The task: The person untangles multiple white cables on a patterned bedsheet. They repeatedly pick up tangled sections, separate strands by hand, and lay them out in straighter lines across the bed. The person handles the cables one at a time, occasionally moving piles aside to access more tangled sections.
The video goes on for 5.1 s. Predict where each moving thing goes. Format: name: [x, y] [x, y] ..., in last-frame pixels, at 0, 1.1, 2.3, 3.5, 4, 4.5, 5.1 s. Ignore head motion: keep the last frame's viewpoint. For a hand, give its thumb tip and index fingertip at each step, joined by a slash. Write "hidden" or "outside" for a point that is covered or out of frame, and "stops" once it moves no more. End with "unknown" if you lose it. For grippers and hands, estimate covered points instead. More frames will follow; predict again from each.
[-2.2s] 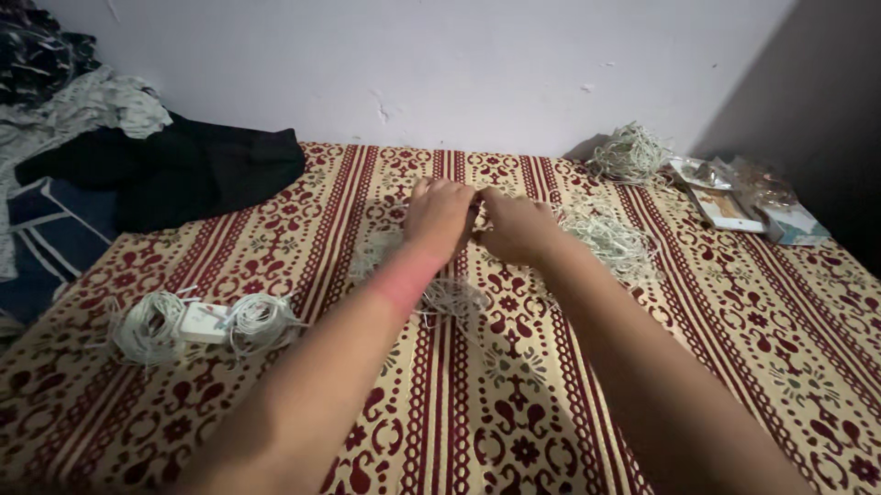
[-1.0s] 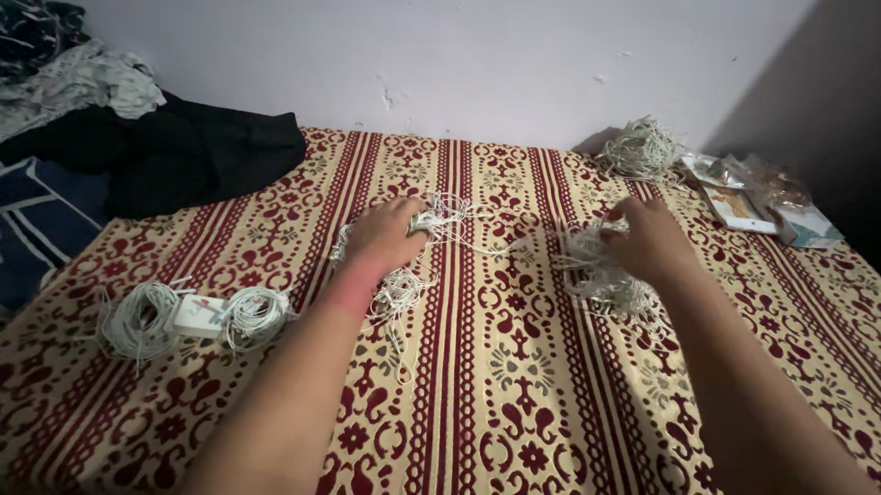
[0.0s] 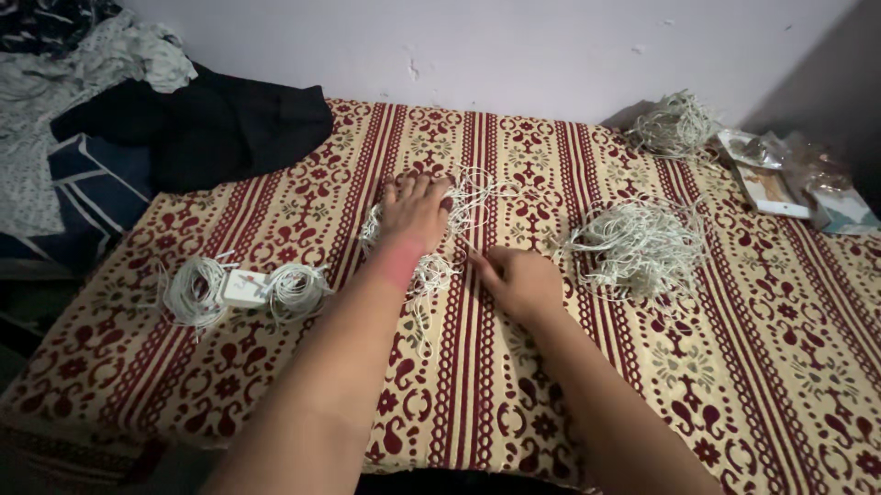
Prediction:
small tangle of white cable: [427, 231] [428, 219] [460, 198] [398, 162] stops
large tangle of white cable: [637, 247] [637, 247] [637, 247] [637, 247] [637, 247] [637, 247] [706, 229]
left hand: [445, 207]/[445, 176] [471, 265]/[475, 209] [440, 201]/[430, 168] [386, 196]/[387, 196] [545, 243]/[520, 185] [509, 253]/[503, 264] [493, 263]/[497, 259]
right hand: [474, 258]/[489, 269] [538, 263]/[551, 233] [581, 294]/[586, 292] [571, 269]/[574, 265] [537, 268]/[531, 261] [551, 286]/[561, 271] [665, 278]/[661, 244]

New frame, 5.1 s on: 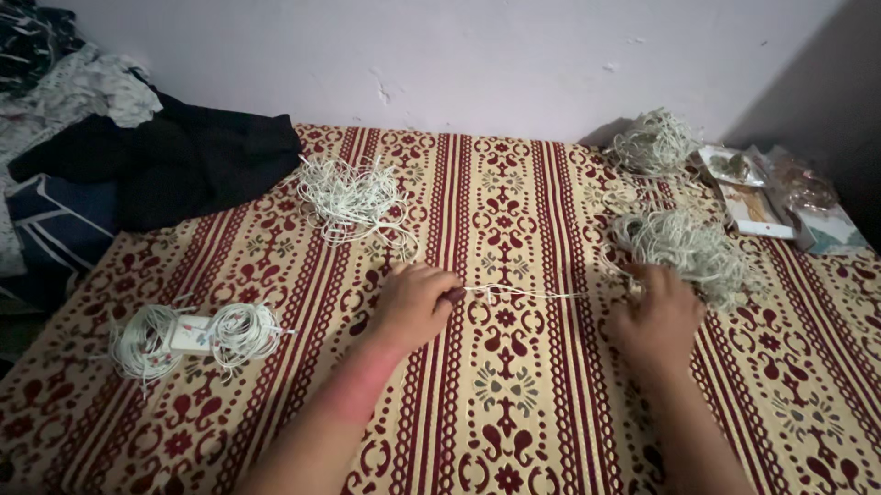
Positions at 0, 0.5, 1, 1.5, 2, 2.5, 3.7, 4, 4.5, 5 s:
small tangle of white cable: [352, 198] [346, 195] [348, 193] [371, 224] [422, 243] [417, 229] [379, 202] [371, 204] [402, 208] [399, 199]
left hand: [458, 298]/[461, 294] [504, 355]/[485, 354] [409, 261]/[411, 247] [408, 284]/[412, 237] [376, 272]/[370, 237] [443, 264]/[418, 216] [424, 256]/[426, 205] [414, 249]/[415, 198] [396, 232]/[397, 188] [369, 213]/[380, 178]
right hand: [635, 310]/[630, 274] [426, 286]/[427, 277] [419, 286]/[420, 278] [559, 269]/[560, 263] [589, 272]/[593, 246] [482, 261]/[477, 228] [491, 261]/[502, 217] [423, 252]/[431, 230] [475, 282]/[475, 281] [531, 296]/[524, 289]

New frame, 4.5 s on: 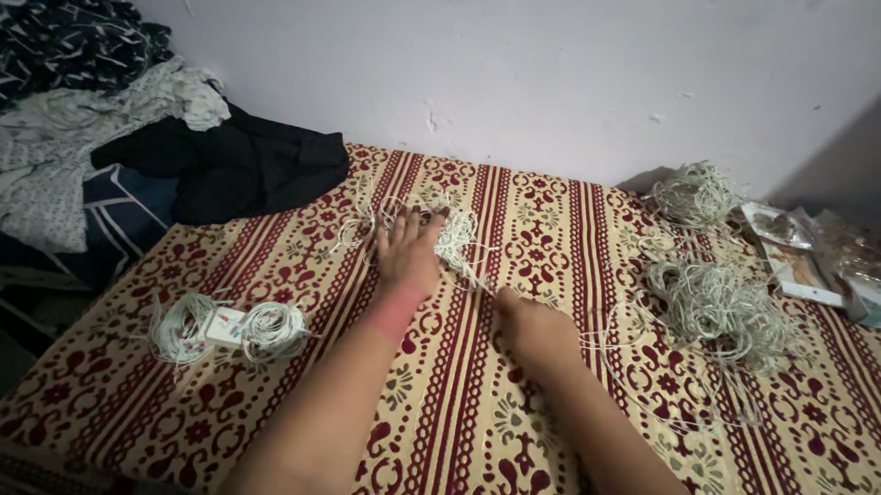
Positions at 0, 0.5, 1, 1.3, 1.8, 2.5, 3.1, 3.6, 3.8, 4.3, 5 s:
small tangle of white cable: [440, 231] [439, 222] [429, 235] [417, 222] [411, 224] [391, 211] [413, 215] stops
large tangle of white cable: [716, 311] [716, 311] [716, 311] [716, 311] [716, 311] [716, 311] [721, 271] [843, 192] [844, 190] [802, 201] [841, 211]
left hand: [433, 253]/[439, 211] [410, 232]/[424, 200] [499, 277]/[512, 252] [500, 265]/[489, 253] [501, 256]/[488, 259] [501, 247]/[471, 190] [635, 315]/[642, 254] [828, 203]/[772, 202] [816, 242]/[773, 227] [835, 215]/[759, 212] [853, 224]/[797, 211]
right hand: [509, 311]/[508, 310] [564, 332]/[557, 324] [534, 299]/[523, 289] [496, 303]/[505, 314] [501, 315]/[509, 323] [667, 369]/[691, 325] [746, 305]/[763, 264] outside outside [817, 236]/[833, 199] outside

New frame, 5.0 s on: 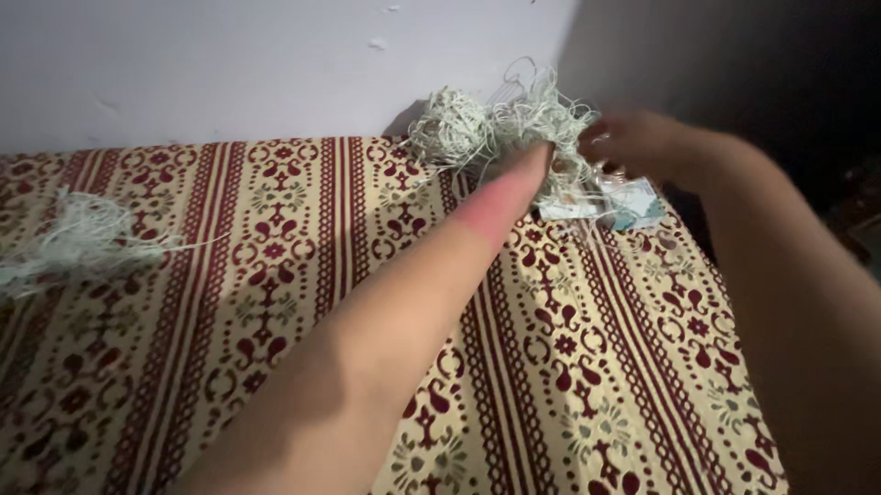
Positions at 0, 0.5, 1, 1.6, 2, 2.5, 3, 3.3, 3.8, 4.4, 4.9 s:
small tangle of white cable: [83, 241] [83, 241] [53, 238] [130, 217] [148, 196] [128, 202] [121, 209] [148, 204] [137, 186] [115, 196] [114, 194]
large tangle of white cable: [548, 131] [515, 150] stops
left hand: [549, 143]/[516, 138] [376, 234]/[363, 180] [100, 309]/[78, 256] [153, 276]/[142, 241] [147, 257]/[151, 237] [154, 247]/[143, 215] [154, 246]/[150, 244] [144, 242]/[136, 224] [160, 259]/[135, 202] [157, 261]/[147, 235] [142, 251]/[130, 221]
right hand: [575, 151]/[578, 144] [465, 238]/[474, 215] [175, 317]/[184, 281] [167, 273]/[169, 250] [197, 235]/[194, 229] [183, 232]/[174, 228] [204, 219]/[200, 220] [215, 211]/[212, 213] [236, 240]/[249, 233] [239, 210]/[247, 200] [240, 213]/[237, 198]

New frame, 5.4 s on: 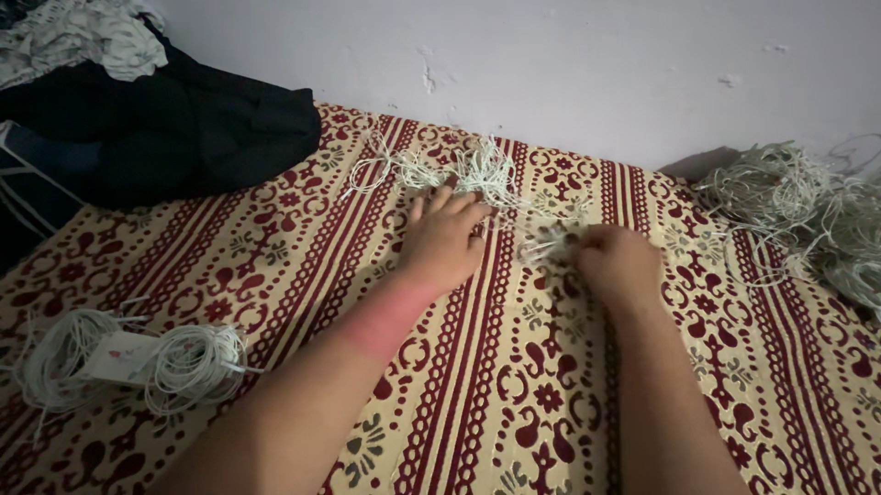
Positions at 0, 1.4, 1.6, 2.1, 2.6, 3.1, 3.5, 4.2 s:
small tangle of white cable: [465, 173] [473, 194] [473, 200] [480, 204] [483, 188] [472, 197] [477, 216] [492, 221]
left hand: [478, 238]/[485, 208] [470, 233]/[488, 208] [459, 232]/[470, 207] [469, 224]/[461, 180] [478, 217]/[489, 195] [477, 224]/[460, 191] [465, 223]/[458, 201] [474, 233]/[475, 184]
right hand: [575, 252]/[575, 245] [517, 241]/[509, 219] [510, 254]/[499, 235] [571, 281]/[566, 272] [486, 239]/[481, 222] [494, 273]/[486, 274] [535, 253]/[531, 243] [590, 246]/[570, 219]

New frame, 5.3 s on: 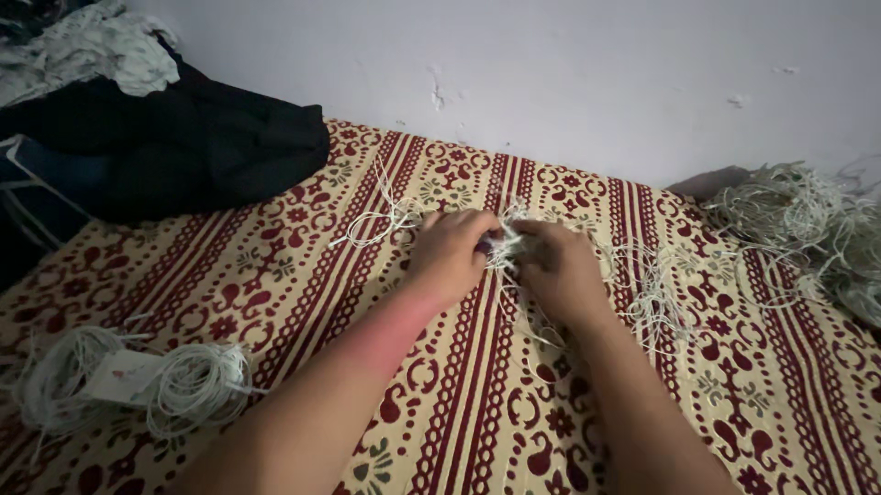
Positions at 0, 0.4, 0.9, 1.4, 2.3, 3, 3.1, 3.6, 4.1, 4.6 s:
small tangle of white cable: [502, 243] [537, 194] [567, 208] [561, 194] [540, 207] [551, 201] [560, 206] [571, 204] [592, 208] [641, 209]
left hand: [482, 255]/[496, 233] [527, 206]/[519, 169] [546, 217]/[554, 186] [540, 216]/[549, 167] [525, 224]/[518, 165] [541, 215]/[529, 205] [543, 210]/[528, 201] [523, 208]/[524, 182] [519, 199]/[521, 146] [496, 190]/[471, 145]
right hand: [526, 267]/[516, 226] [542, 231]/[555, 173] [591, 225]/[602, 208] [585, 245]/[553, 230] [538, 263]/[536, 260] [567, 214]/[567, 194] [593, 208]/[585, 200] [641, 210]/[657, 191] [535, 237]/[545, 198] [568, 230]/[596, 190]

